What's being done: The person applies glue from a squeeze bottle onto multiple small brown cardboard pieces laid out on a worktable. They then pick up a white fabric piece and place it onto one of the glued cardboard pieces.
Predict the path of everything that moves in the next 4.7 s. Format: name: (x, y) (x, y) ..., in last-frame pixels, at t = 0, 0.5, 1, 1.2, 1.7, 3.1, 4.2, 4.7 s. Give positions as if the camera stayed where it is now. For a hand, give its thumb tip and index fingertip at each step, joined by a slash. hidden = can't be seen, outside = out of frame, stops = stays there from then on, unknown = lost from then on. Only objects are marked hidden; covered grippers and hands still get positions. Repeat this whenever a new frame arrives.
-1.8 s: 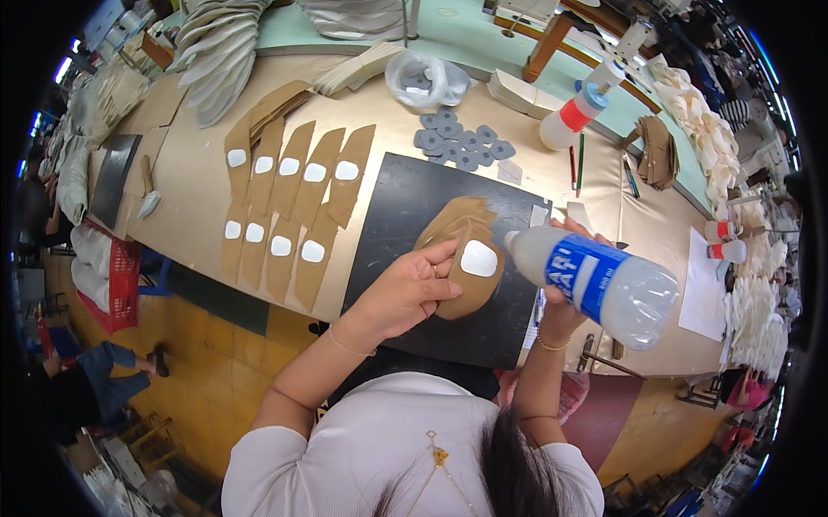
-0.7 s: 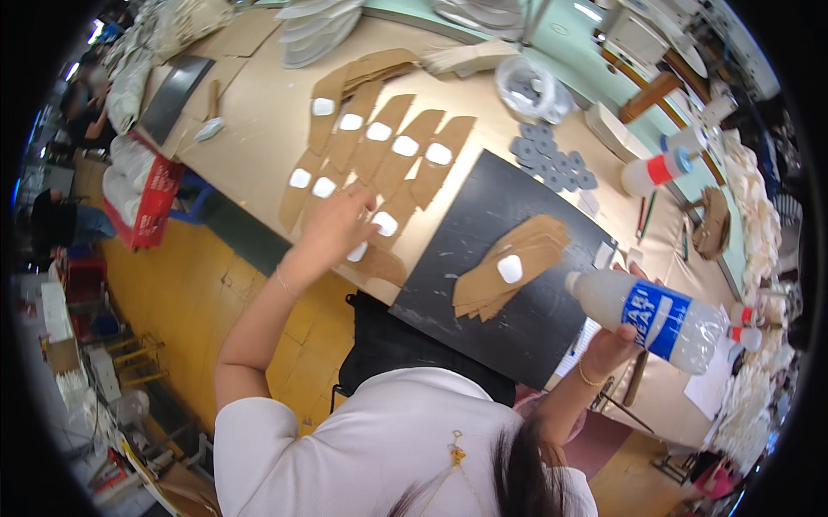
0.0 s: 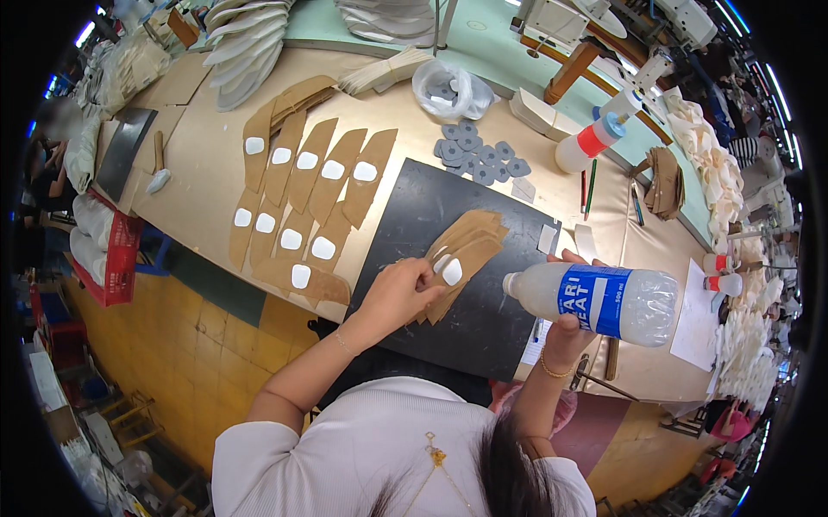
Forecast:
clear plastic bottle with blue label: (595, 300) (604, 329) (613, 323) (604, 323) (600, 329) (626, 309) (612, 308) (608, 307)
brown piece with white patch: (452, 271) (498, 274) (507, 274) (502, 270) (501, 263) (282, 164) (312, 188) (312, 188)
left hand: (438, 296)/(424, 281) (490, 309)/(498, 267) (502, 308)/(508, 264) (499, 304)/(506, 260) (496, 306)/(508, 262) (275, 188)/(282, 158) (434, 281)/(420, 273) (441, 286)/(427, 281)
right hand: (561, 319)/(599, 258) (559, 357)/(617, 278) (554, 365)/(627, 272) (547, 362)/(622, 268) (537, 375)/(614, 279) (607, 325)/(634, 269) (594, 324)/(618, 266) (586, 321)/(613, 265)

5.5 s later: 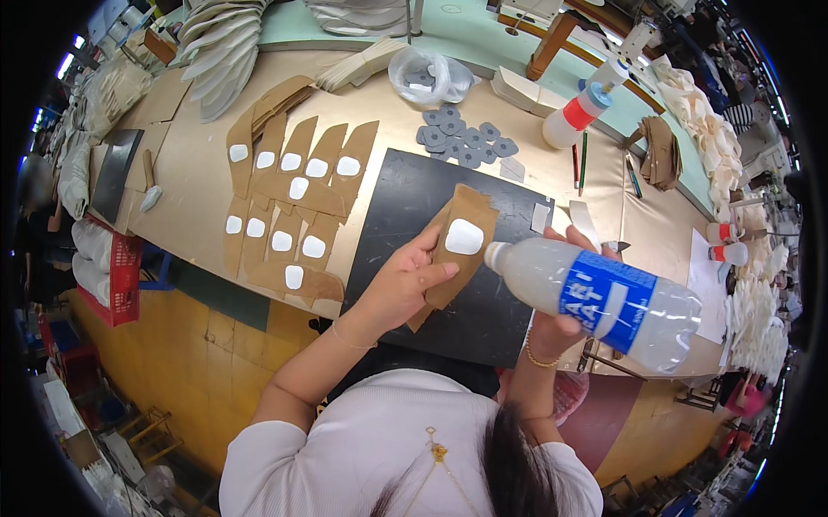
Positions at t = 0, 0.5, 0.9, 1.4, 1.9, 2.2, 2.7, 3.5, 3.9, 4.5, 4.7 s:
clear plastic bottle with blue label: (599, 297) (584, 297) (571, 295) (570, 286) (562, 306) (594, 285) (609, 281) (600, 276) (601, 287) (583, 288) (563, 289)
brown piece with white patch: (463, 238) (470, 251) (462, 252) (463, 255) (464, 242) (461, 254) (315, 216) (305, 219) stops
brown piece with white patch: hidden hidden hidden hidden hidden hidden (425, 273) (425, 273) (428, 269) (457, 281) (464, 269)
left hand: (457, 266)/(463, 222) (466, 281)/(477, 239) (460, 284)/(474, 240) (464, 286)/(471, 238) (463, 284)/(471, 227) (440, 287)/(460, 233) (299, 214)/(316, 200) (299, 204)/(296, 191) (434, 276)/(418, 262) (459, 304)/(463, 266) (469, 300)/(472, 253)
right hand: (563, 330)/(611, 244) (523, 339)/(597, 239) (515, 338)/(585, 231) (509, 337)/(579, 231) (499, 351)/(562, 237) (541, 310)/(601, 234) (575, 303)/(617, 238) (569, 295)/(606, 232) (573, 308)/(606, 237) (540, 322)/(583, 237) (516, 327)/(572, 236)

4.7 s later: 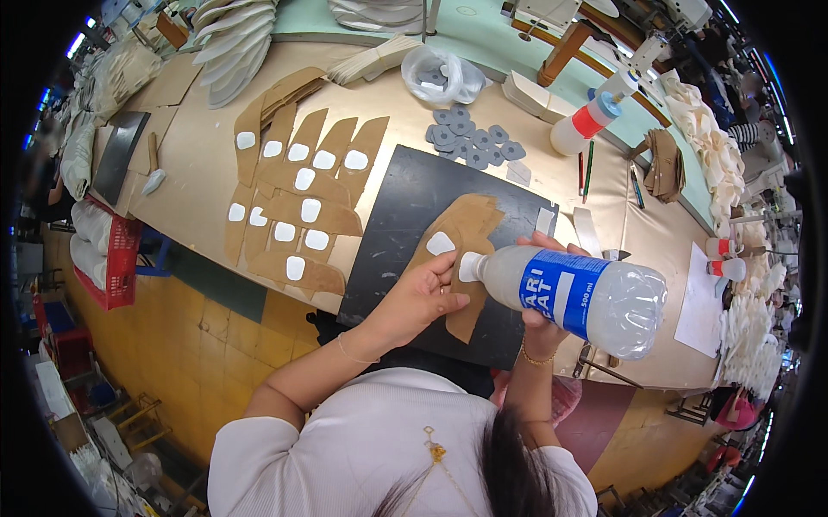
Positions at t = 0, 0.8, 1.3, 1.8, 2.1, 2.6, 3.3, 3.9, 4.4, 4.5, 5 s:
clear plastic bottle with blue label: (567, 291) (566, 302) (612, 280) (609, 285) (606, 283) (595, 285) (600, 289) (584, 289) (582, 277) (578, 280) (571, 285)
brown piece with white patch: (470, 268) (472, 253) (451, 213) (361, 125) stops
brown piece with white patch: (440, 243) (440, 243) (440, 243) (440, 243) (440, 243) (440, 243) (466, 251) (490, 252) (489, 252) (485, 251) (481, 233)
left hand: (472, 299)/(476, 252) (474, 293)/(480, 242) (440, 234)/(461, 190) (343, 117)/(359, 101) (362, 127)/(363, 113) (435, 257)/(421, 243) (467, 266)/(466, 257) (485, 281)/(497, 247) (483, 284)/(494, 244) (481, 283)/(492, 243) (472, 273)/(483, 237)
right hand: (519, 327)/(577, 240) (506, 346)/(578, 245) (572, 296)/(620, 233) (575, 297)/(620, 244) (574, 294)/(615, 237) (569, 305)/(600, 241) (575, 311)/(603, 242) (537, 316)/(594, 242) (532, 300)/(592, 230) (531, 310)/(583, 229) (509, 315)/(581, 232)

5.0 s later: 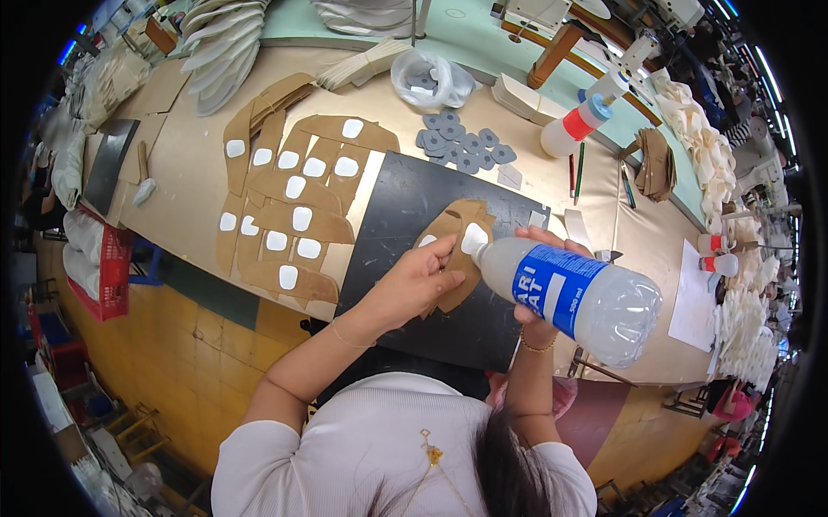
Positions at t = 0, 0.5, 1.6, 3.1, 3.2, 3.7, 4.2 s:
clear plastic bottle with blue label: (564, 291) (600, 275) (592, 284) (589, 307) (590, 299) (593, 299) (589, 306)
brown piece with white patch: (474, 240) (393, 92) (319, 109) stops
brown piece with white patch: (428, 242) (428, 242) (432, 248) (482, 256) (477, 251) (476, 255) (469, 259)
left hand: (465, 280)/(475, 243) (363, 112)/(386, 80) (425, 252)/(413, 214) (474, 292)/(486, 256) (472, 286)/(485, 245) (470, 282)/(481, 256) (461, 281)/(475, 264)
right hand: (503, 322)/(574, 238) (562, 286)/(608, 238) (558, 301)/(601, 244) (534, 338)/(602, 257) (541, 328)/(604, 249) (547, 331)/(605, 246) (517, 343)/(603, 253)

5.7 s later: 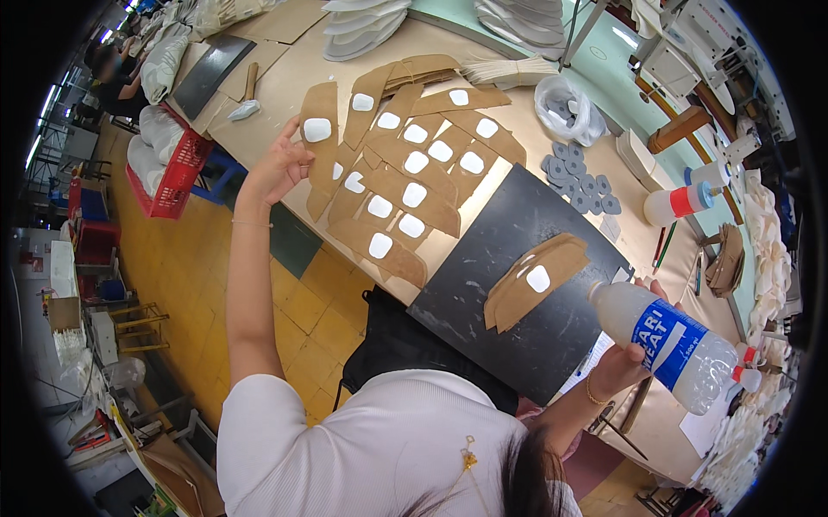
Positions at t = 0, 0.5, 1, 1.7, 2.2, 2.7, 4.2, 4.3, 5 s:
clear plastic bottle with blue label: (666, 341) (669, 337) (668, 357) (659, 356) (669, 377) (666, 365) (663, 356) (663, 356) (661, 365)
brown piece with white patch: (317, 129) (319, 164) stops
brown piece with white patch: (538, 279) (538, 279) (538, 279) (548, 292) (601, 297) (594, 296) (369, 140) (368, 145) (374, 147)
left hand: (311, 149)/(311, 115) (312, 192)/(296, 165) (516, 300)/(508, 274) (540, 319)/(550, 289) (586, 330)/(604, 289) (574, 330)/(592, 287) (369, 154)/(360, 131) (361, 161)/(346, 144) (515, 291)/(508, 269)
right hand: (635, 349)/(680, 301) (645, 349)/(678, 295) (646, 367)/(679, 314) (633, 363)/(676, 316) (621, 392)/(695, 335) (596, 371)/(689, 322) (630, 362)/(682, 316) (626, 363)/(680, 314) (636, 377)/(676, 321)

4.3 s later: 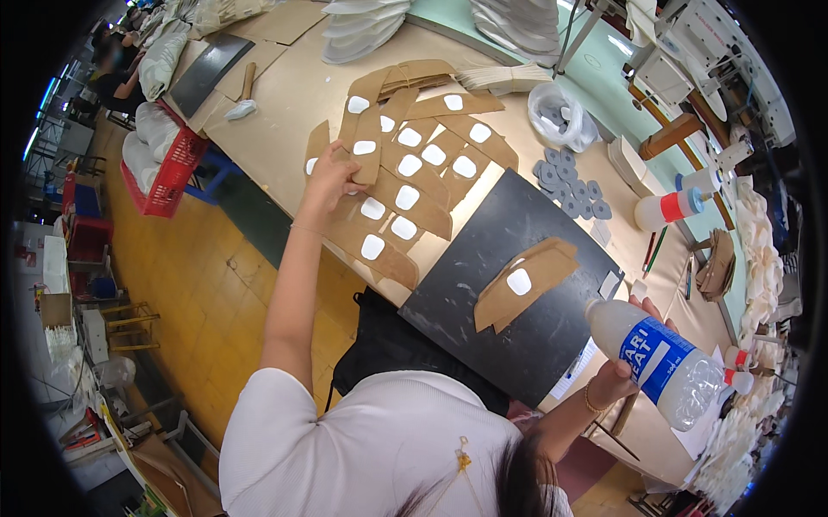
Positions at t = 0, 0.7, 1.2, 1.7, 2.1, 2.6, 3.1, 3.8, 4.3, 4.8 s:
clear plastic bottle with blue label: (653, 358) (652, 366) (650, 362) (643, 359) (639, 360) (638, 361) (647, 351) (650, 346) (644, 342) (646, 350)
brown piece with white patch: (519, 282) (523, 281) (549, 292) (577, 299) (572, 298) (576, 287) (567, 292) (413, 128) stops
left hand: (357, 163)/(343, 146) (507, 294)/(501, 273) (537, 308)/(544, 288) (562, 325)/(577, 296) (556, 326)/(573, 295) (559, 320)/(577, 276) (555, 321)/(573, 280) (401, 137)/(385, 115) (501, 269)/(496, 256) (524, 294)/(533, 265)
right hand: (617, 364)/(671, 317) (627, 378)/(667, 324) (616, 371)/(666, 323) (586, 373)/(663, 320) (590, 384)/(667, 311) (579, 375)/(664, 312) (597, 359)/(668, 309) (619, 347)/(663, 311) (617, 349)/(657, 304) unknown

